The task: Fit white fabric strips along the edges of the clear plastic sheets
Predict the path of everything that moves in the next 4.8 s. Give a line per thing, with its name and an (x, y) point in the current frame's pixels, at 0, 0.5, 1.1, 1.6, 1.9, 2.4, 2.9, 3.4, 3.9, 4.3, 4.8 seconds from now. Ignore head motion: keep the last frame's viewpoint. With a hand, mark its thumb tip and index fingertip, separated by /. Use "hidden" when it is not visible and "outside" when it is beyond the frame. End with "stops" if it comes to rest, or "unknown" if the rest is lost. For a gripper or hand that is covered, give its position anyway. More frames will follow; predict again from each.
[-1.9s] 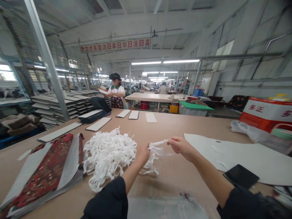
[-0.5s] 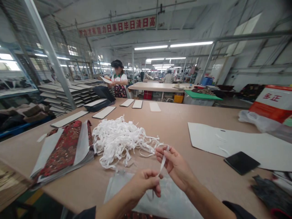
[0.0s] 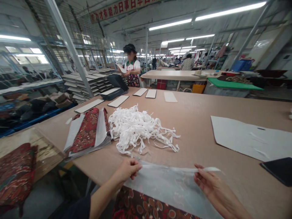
white fabric strip: (176, 170) (173, 172) (173, 171) (172, 169) (170, 169) (170, 168) (170, 168) (169, 167) (168, 167) (168, 167) (163, 165)
red patterned fabric panel with translucent backing: (164, 193) (164, 193) (164, 193) (164, 193) (164, 193) (164, 193) (164, 193) (164, 193) (164, 193) (164, 193) (181, 194)
left hand: (144, 166)/(139, 169) (135, 163)/(137, 161) (135, 163)/(138, 161) (139, 169)/(148, 162) (141, 170)/(152, 165) (169, 177)/(174, 172) (172, 176)/(182, 170) (174, 177)/(183, 171) (168, 175)/(176, 171) (137, 166)/(145, 164) (191, 173)/(193, 172)
right hand: (200, 171)/(200, 170) (192, 176)/(191, 176) (192, 175)/(190, 177) (193, 175)/(191, 178) (193, 174)/(191, 177) (199, 175)/(196, 176) (220, 180)/(217, 178) (221, 181)/(218, 177) (200, 187)/(193, 177) (224, 190)/(213, 185) (230, 190)/(229, 193)

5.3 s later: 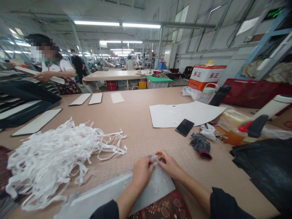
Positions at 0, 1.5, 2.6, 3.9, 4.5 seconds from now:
red patterned fabric panel with translucent backing: (139, 200) (144, 202) (126, 203) outside outside
left hand: (153, 165)/(152, 165) (152, 168)/(155, 164) (113, 189)/(117, 189) outside outside
right hand: (159, 163)/(156, 156) (157, 156)/(155, 157) (155, 172)/(148, 169) (81, 205)/(79, 211) (84, 217)/(82, 216)

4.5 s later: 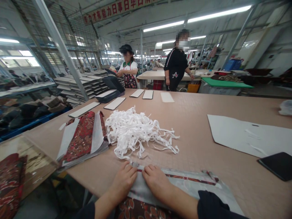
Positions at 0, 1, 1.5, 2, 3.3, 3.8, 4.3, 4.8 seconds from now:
red patterned fabric panel with translucent backing: (157, 200) (159, 196) (160, 194) (157, 194) (161, 193) (176, 199) hidden hidden

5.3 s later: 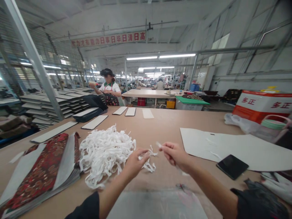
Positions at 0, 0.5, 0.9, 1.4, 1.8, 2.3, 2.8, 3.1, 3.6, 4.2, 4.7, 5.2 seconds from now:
white fabric strip: (154, 150) (141, 181) (142, 196) (148, 199) (148, 197) (148, 197) (148, 194) (146, 194) (146, 193) (144, 193) (142, 193) (148, 194)
left hand: (147, 157)/(148, 153) (127, 172)/(126, 173) (101, 190)/(104, 195) (110, 198)/(111, 201) (109, 199)/(113, 197) (112, 203)/(118, 200) (127, 200)/(135, 197) (149, 207)/(157, 199) (148, 208)/(157, 201) (155, 206)/(165, 196) (154, 204)/(163, 196) (112, 199)/(119, 199)
right hand: (162, 146)/(162, 150) (147, 194)/(144, 198) (161, 195)/(159, 198) (167, 198)/(166, 200) (167, 197)/(166, 197) (168, 195)/(166, 198) (169, 194)/(166, 195) (176, 193)/(172, 193) (190, 188)/(188, 189) (191, 194)/(188, 191) (178, 202)/(172, 197) (198, 200)/(194, 201)

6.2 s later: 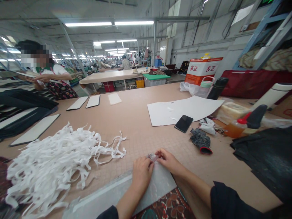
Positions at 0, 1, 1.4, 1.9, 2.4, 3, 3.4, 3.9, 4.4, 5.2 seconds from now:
red patterned fabric panel with translucent backing: (139, 204) (141, 204) (142, 203) (139, 204) (130, 204) (129, 202) (123, 211) (118, 213) (115, 217) outside
left hand: (152, 164)/(152, 165) (153, 168)/(155, 163) (152, 168)/(155, 162) (148, 171)/(150, 170) (130, 182)/(133, 179) (109, 191)/(115, 191) (108, 199)/(112, 193) (78, 218)/(84, 212) outside outside
right hand: (159, 161)/(156, 155) (157, 159)/(156, 158) (156, 156)/(155, 156) (153, 168)/(150, 169) (153, 173)/(147, 169) (158, 168)/(154, 169) (125, 191)/(123, 190) (139, 177)/(136, 183) (135, 184)/(131, 190) (81, 213)/(81, 213)

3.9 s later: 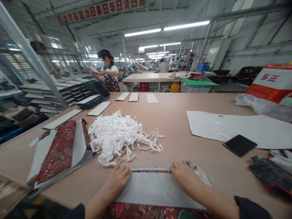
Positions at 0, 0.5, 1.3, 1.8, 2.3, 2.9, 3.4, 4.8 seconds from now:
red patterned fabric panel with translucent backing: (151, 192) (145, 192) (144, 196) (143, 197) (143, 197) (144, 196) (145, 197) (132, 190)
left hand: (129, 175)/(132, 174) (121, 179)/(125, 177) (119, 179)/(123, 175) (119, 179)/(121, 177) (121, 175)/(120, 169) (119, 177)/(118, 171) (120, 181)/(124, 176) (118, 183)/(114, 184)
right hand: (177, 172)/(172, 176) (172, 176)/(166, 179) (130, 173)/(128, 173) (130, 177)/(125, 172) (126, 174)/(121, 170) (128, 170)/(123, 173) (124, 169)/(122, 172) (112, 178)/(111, 179)

